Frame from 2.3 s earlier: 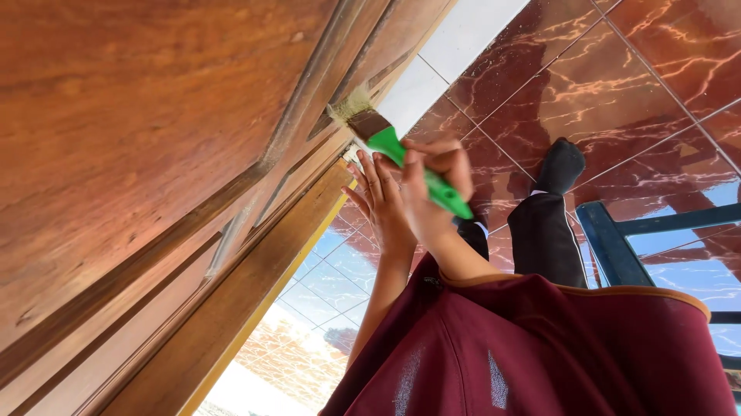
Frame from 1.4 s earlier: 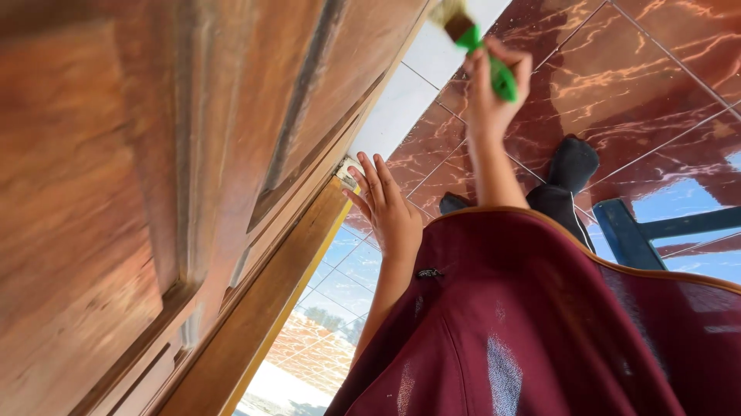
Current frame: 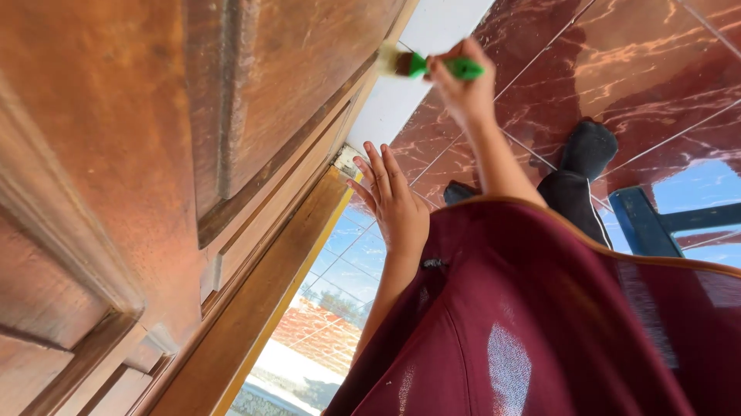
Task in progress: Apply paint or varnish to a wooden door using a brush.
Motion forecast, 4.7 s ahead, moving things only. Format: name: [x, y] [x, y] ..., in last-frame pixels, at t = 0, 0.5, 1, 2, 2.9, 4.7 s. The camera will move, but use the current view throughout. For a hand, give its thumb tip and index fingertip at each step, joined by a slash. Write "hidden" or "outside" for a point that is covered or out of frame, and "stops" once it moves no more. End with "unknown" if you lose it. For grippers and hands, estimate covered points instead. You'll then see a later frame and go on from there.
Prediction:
green-handled paintbrush: [426, 66] [449, 53] [446, 38] [435, 20] [503, 30] [506, 24]
left hand: [401, 189]/[383, 146] [406, 191]/[382, 146] [404, 191]/[382, 147] [402, 194]/[376, 148] [411, 200]/[383, 159] [407, 184]/[388, 142]
right hand: [432, 60]/[439, 63] [452, 49]/[461, 54] [443, 36]/[450, 43] [450, 6]/[446, 2] [489, 34]/[517, 26] [505, 31]/[518, 29]

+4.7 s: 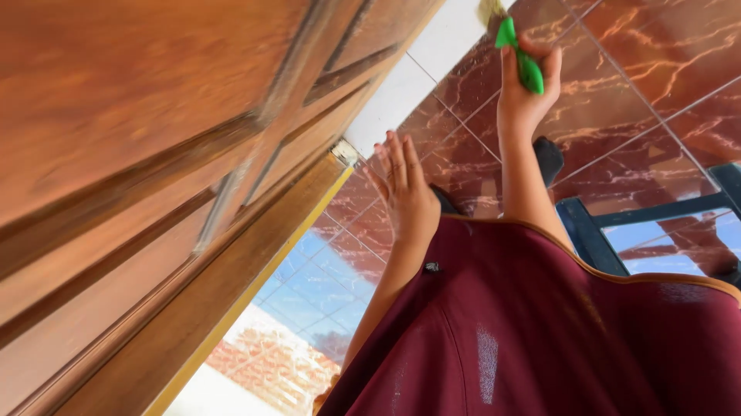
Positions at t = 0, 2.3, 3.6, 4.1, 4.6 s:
green-handled paintbrush: [511, 43] [496, 39] hidden hidden [507, 77]
right hand: [510, 49]/[521, 48] [482, 19]/[489, 21] outside/[534, 3] [504, 13]/[517, 14] [522, 71]/[525, 79]

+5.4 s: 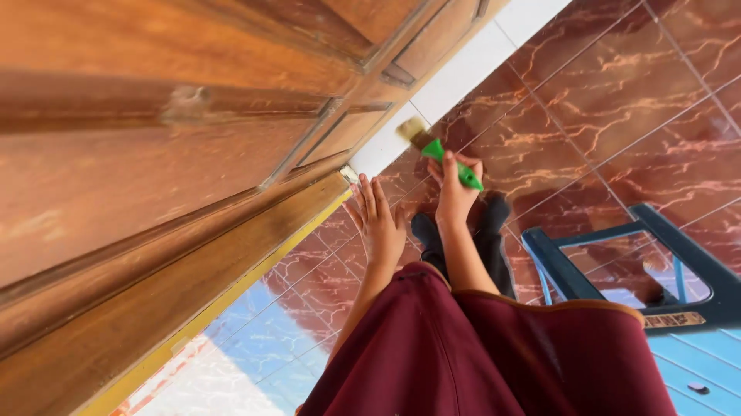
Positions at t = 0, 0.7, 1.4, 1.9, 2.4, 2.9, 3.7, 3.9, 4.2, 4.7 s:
green-handled paintbrush: [439, 154] [429, 154] [409, 85] [438, 74] [407, 121] [390, 133] [397, 140] [397, 136] [388, 134] [403, 136]
right hand: [450, 155]/[455, 159] [437, 158]/[443, 157] [414, 88]/[420, 97] [441, 79]/[443, 88] [405, 129]/[416, 128] [392, 145]/[398, 143] [396, 144]/[400, 140] [397, 147]/[404, 143] [394, 140]/[402, 138] [404, 141]/[411, 138]

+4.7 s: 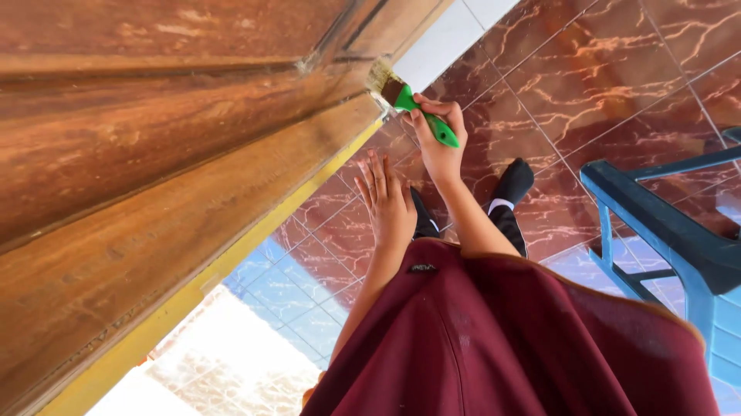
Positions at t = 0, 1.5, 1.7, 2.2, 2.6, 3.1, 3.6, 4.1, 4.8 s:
green-handled paintbrush: [412, 106] [411, 103] [421, 100] [409, 126] [430, 103] [413, 116] [417, 99] [392, 138] [434, 95]
left hand: [406, 181]/[386, 155] [409, 186]/[387, 158] [410, 185]/[388, 157] [409, 185]/[388, 156] [414, 184]/[393, 156] [427, 182]/[412, 152] [425, 166]/[420, 130] [442, 185]/[429, 153] [432, 183]/[415, 152]
right hand: [414, 112]/[422, 108] [420, 103]/[431, 94] [424, 103]/[434, 96] [413, 133]/[422, 128] [435, 104]/[446, 99] [415, 123]/[423, 119] [423, 104]/[430, 99] [406, 141]/[411, 136] [437, 102]/[442, 99]

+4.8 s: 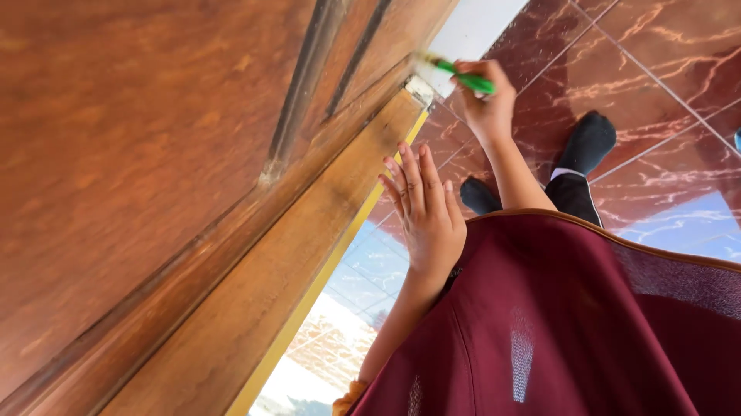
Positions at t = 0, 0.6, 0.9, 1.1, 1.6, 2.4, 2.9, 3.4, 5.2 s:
green-handled paintbrush: [450, 69] [434, 175] [439, 115] [480, 68] [462, 73] [437, 69] [423, 70] [442, 65] hidden
left hand: [447, 181]/[422, 146] [448, 177]/[415, 146] [429, 181]/[405, 147] [427, 182]/[399, 148] [428, 183]/[403, 148] [430, 180]/[407, 145] [429, 180]/[407, 142] [430, 175]/[408, 139] [428, 173]/[402, 136]
right hand: [455, 77]/[462, 73] [442, 168]/[470, 162] [439, 111]/[460, 127] [475, 70]/[506, 78] [451, 97]/[463, 96] [430, 97]/[446, 111] [416, 92]/[436, 105] [431, 89]/[449, 90] unknown

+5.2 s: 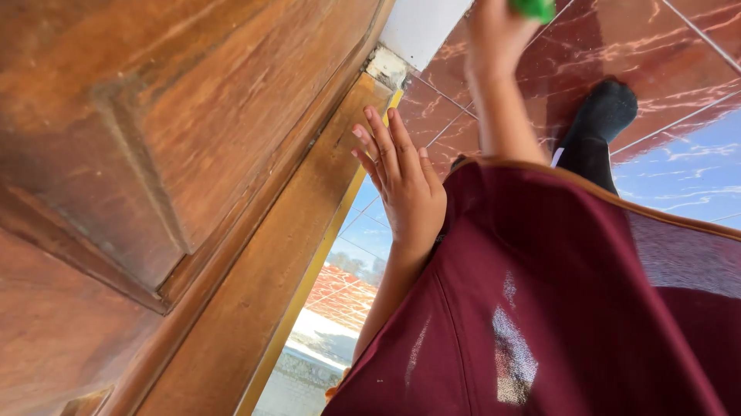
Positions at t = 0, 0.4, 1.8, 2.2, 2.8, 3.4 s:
green-handled paintbrush: hidden [428, 28] [477, 4] hidden hidden [417, 28]

